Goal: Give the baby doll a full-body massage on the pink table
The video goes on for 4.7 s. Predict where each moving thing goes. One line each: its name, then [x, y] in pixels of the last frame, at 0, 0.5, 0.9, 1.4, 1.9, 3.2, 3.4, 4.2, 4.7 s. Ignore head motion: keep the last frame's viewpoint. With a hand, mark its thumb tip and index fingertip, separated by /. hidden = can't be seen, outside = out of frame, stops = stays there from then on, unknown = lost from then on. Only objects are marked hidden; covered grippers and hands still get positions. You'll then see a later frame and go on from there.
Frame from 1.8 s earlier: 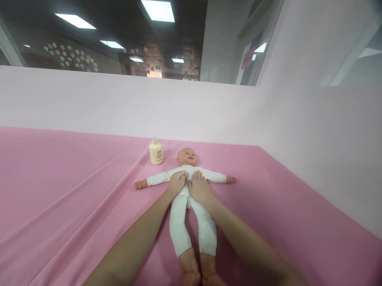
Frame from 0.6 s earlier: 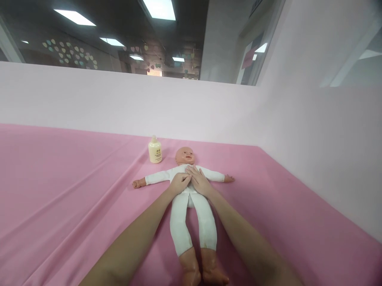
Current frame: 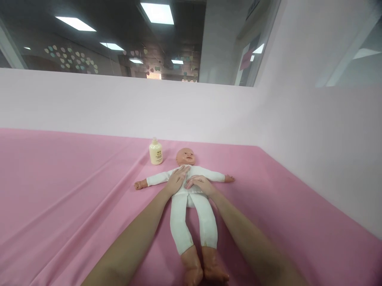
left hand: [185, 173]/[191, 168] [184, 172]/[184, 166] [188, 175]/[193, 182] [181, 168]/[180, 181] [185, 171]/[188, 166] [169, 171]/[168, 171] stops
right hand: [191, 180]/[189, 188] [199, 170]/[195, 168] [193, 172]/[193, 163] [202, 167]/[196, 178] [192, 176]/[195, 187] [210, 173]/[214, 167] [189, 184]/[192, 174] [153, 260]/[146, 230] [219, 176]/[224, 171]

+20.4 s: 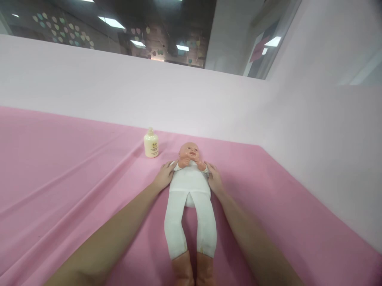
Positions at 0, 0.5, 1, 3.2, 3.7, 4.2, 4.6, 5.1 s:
left hand: [173, 170]/[179, 159] [172, 171]/[179, 161] [172, 169]/[174, 155] [170, 171]/[170, 168] [168, 174]/[171, 170] [169, 178]/[171, 171] [170, 177]/[175, 168] [172, 166]/[169, 161]

